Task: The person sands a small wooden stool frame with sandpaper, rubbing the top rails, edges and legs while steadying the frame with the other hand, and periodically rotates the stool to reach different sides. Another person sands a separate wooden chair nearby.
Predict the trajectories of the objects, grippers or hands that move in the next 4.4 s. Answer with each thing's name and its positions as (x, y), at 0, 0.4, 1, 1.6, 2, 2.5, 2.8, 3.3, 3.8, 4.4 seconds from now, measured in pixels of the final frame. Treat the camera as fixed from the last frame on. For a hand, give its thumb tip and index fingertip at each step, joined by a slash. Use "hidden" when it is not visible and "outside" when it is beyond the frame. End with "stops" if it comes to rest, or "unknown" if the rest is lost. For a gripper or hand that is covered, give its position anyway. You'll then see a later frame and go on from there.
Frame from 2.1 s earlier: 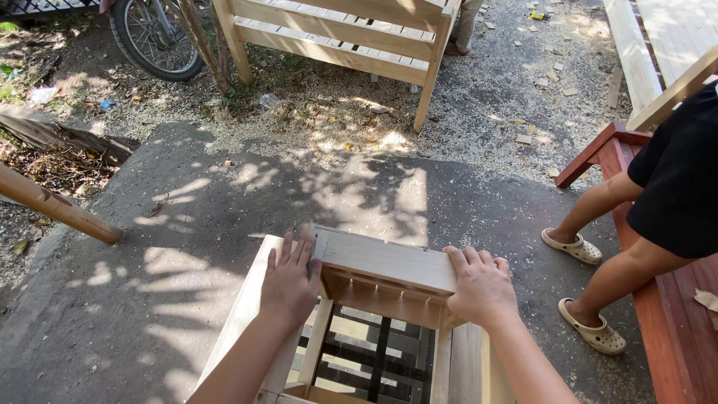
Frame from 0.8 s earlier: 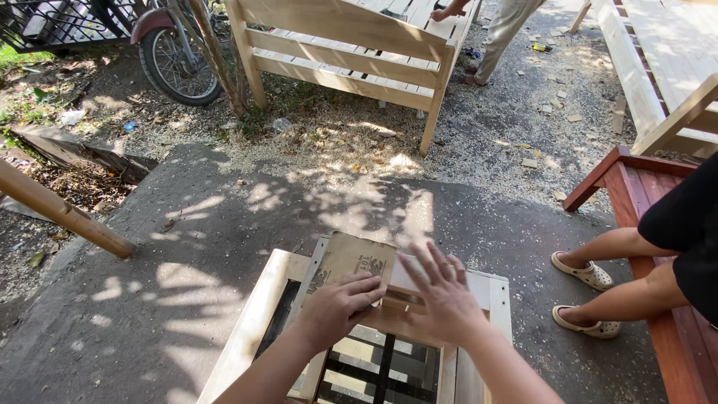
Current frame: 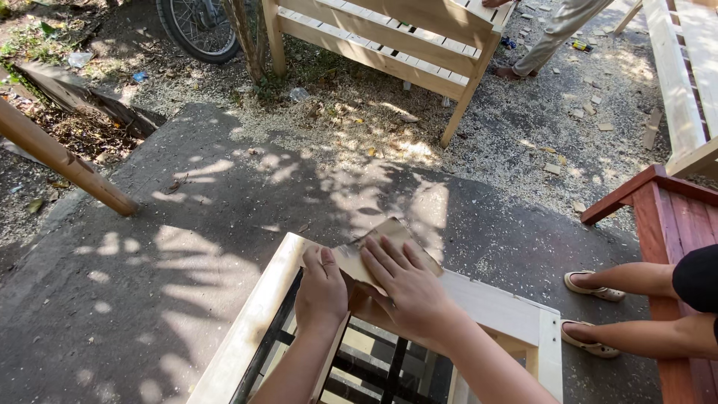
brown sandpaper sheet: (387, 256) (371, 234) (440, 277) (412, 262) (402, 258) (391, 254) (443, 267) (450, 272) (438, 262) (408, 256)
left hand: (325, 249)/(317, 249) (343, 246)/(336, 255) (354, 247)/(337, 238) (354, 242)/(340, 236) (355, 241)/(342, 238) (356, 241)/(343, 235) (356, 241)/(342, 236) (356, 243)/(340, 233) (356, 247)/(340, 233) (353, 264)/(333, 254)
right hand: (365, 287)/(361, 243) (343, 249)/(334, 230) (392, 291)/(372, 254) (390, 270)/(370, 243) (397, 273)/(367, 243) (390, 265)/(364, 240) (419, 280)/(394, 250) (427, 285)/(401, 254) (419, 286)/(391, 251) (372, 277)/(364, 242)

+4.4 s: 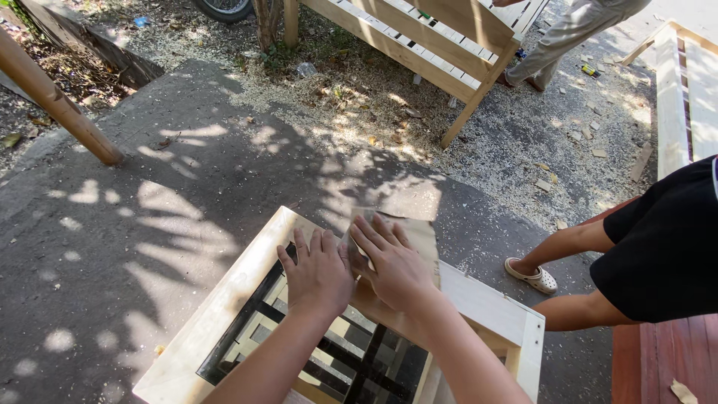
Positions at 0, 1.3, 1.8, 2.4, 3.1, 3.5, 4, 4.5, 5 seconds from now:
small wooden stool frame: (413, 331) (418, 331) (416, 334) (420, 335) (414, 334) (416, 331) (421, 333) (423, 333) (425, 344)
brown sandpaper sheet: (398, 247) (411, 266) (428, 274) (399, 251) (371, 234) (393, 246) (377, 244) (390, 246) (387, 277)
left hand: (343, 247)/(323, 234) (355, 276)/(333, 225) (353, 272)/(329, 229) (343, 254)/(320, 218) (339, 248)/(314, 213) (340, 248)/(316, 213) (333, 243)/(307, 210) (334, 254)/(316, 224) (334, 253)/(321, 226)
right hand: (360, 262)/(357, 226) (387, 287)/(372, 251) (387, 293)/(378, 254) (362, 267)/(355, 233) (339, 255)/(323, 219) (354, 256)/(352, 222) (334, 244)/(346, 202) (340, 232)/(366, 203) (334, 267)/(362, 230)

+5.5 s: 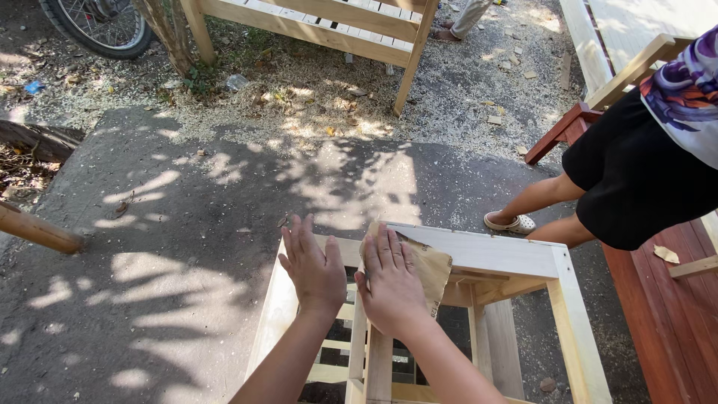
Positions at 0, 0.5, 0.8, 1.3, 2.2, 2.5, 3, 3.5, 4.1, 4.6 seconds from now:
brown sandpaper sheet: (411, 267) (412, 252) (415, 239) (420, 249) (421, 256) (416, 229) (409, 232) (402, 231) (411, 264) (415, 271)
left hand: (333, 240)/(308, 217) (389, 281)/(373, 268) (384, 280)/(380, 289) (380, 279)/(380, 289) (374, 260)/(371, 279) (371, 257)/(367, 275) (368, 256)/(366, 274) (363, 260)/(364, 276) stops
right hand: (358, 266)/(372, 228) (367, 256)/(372, 220) (372, 247)/(374, 211) (378, 260)/(373, 226) (375, 255)/(378, 220) (372, 227)/(371, 198) (359, 222)/(357, 194) (356, 226)/(359, 191) (365, 268)/(358, 233) (373, 280)/(366, 243)

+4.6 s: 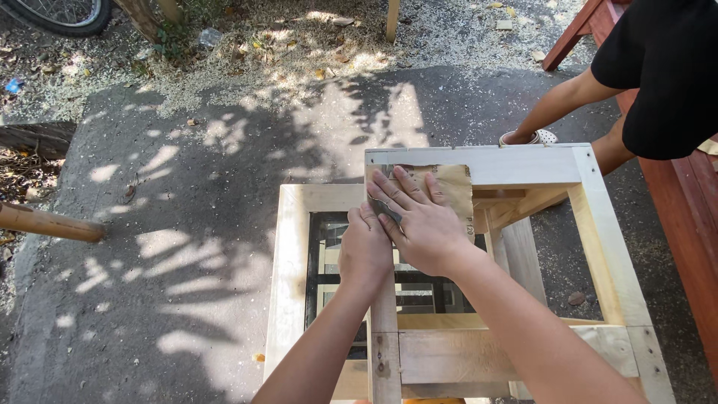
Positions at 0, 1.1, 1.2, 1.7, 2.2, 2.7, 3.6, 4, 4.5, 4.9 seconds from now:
brown sandpaper sheet: (424, 202) (409, 170) (402, 156) (404, 157) (416, 164) (409, 146) (381, 198) (409, 244) (392, 250) (383, 240)
left hand: (366, 202)/(371, 219) (366, 203)/(371, 218) (364, 202)/(368, 218) (365, 202)/(368, 218) (365, 204)/(368, 218) (387, 236)/(369, 236) (362, 229)/(369, 244) (356, 200)/(358, 179) (380, 177)/(389, 156) (391, 188)/(392, 156)
right hand: (381, 218)/(368, 182) (362, 178)/(354, 148) (352, 159)/(348, 130) (356, 155)/(354, 127) (366, 170)/(360, 137) (358, 138)/(360, 111) (359, 219)/(353, 182) (368, 263)/(369, 210) (375, 258)/(392, 198) (352, 249)/(390, 194)

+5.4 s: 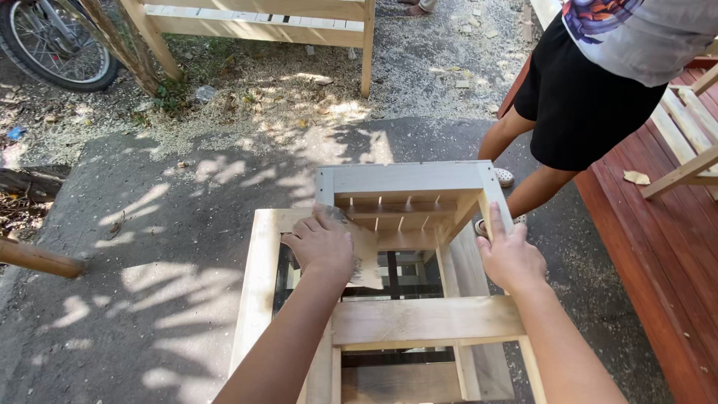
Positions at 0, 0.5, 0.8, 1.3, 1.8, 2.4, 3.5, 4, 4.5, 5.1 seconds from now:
small wooden stool frame: (413, 233) (393, 238) (394, 239) (396, 242) (399, 239) (402, 246) (400, 249) (402, 248) (401, 252) (394, 240)
brown sandpaper sheet: (346, 249) (327, 264) (321, 233) (308, 204) (313, 189) (305, 188) (290, 265) (291, 212) (294, 196) (299, 238)
left hand: (343, 236)/(313, 207) (308, 222)/(276, 207) (310, 216)/(279, 197) (323, 225)/(308, 186) (327, 204)/(306, 178) (322, 194)/(307, 164) (327, 276)/(309, 238) (336, 212)/(317, 181) (327, 190)/(309, 165) (319, 261)/(313, 231)
right hand: (481, 239)/(497, 202) (461, 217)/(475, 183) (463, 216)/(476, 182) (465, 211)/(477, 180) (466, 212)/(477, 180) (469, 216)/(481, 182) (468, 211)/(480, 179) (469, 206)/(482, 173) (467, 208)/(481, 176) (460, 201)/(474, 168)

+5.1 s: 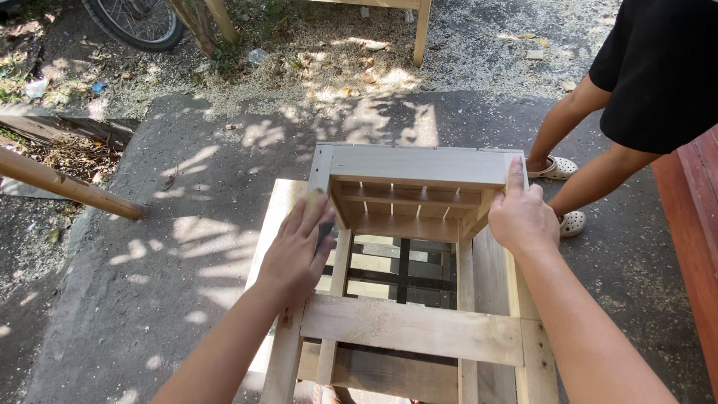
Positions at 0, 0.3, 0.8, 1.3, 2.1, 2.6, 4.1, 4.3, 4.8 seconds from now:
brown sandpaper sheet: (312, 213) (314, 193) (288, 217) (280, 231) (287, 252) (303, 221) (305, 200) (289, 192) (300, 204)
left hand: (329, 239)/(327, 207) (341, 218)/(337, 187) (340, 244)/(337, 219) (328, 266)/(327, 255) (328, 288)/(329, 279) (337, 258)/(331, 250) (339, 221)/(331, 226) (336, 217)/(333, 227) (347, 221)/(328, 236)
right hand: (497, 193)/(521, 156) (499, 233)/(524, 196) (498, 232)/(527, 196) (502, 233)/(531, 197) (505, 230)/(534, 195) (504, 234)/(534, 198) (507, 238)/(538, 202) stops

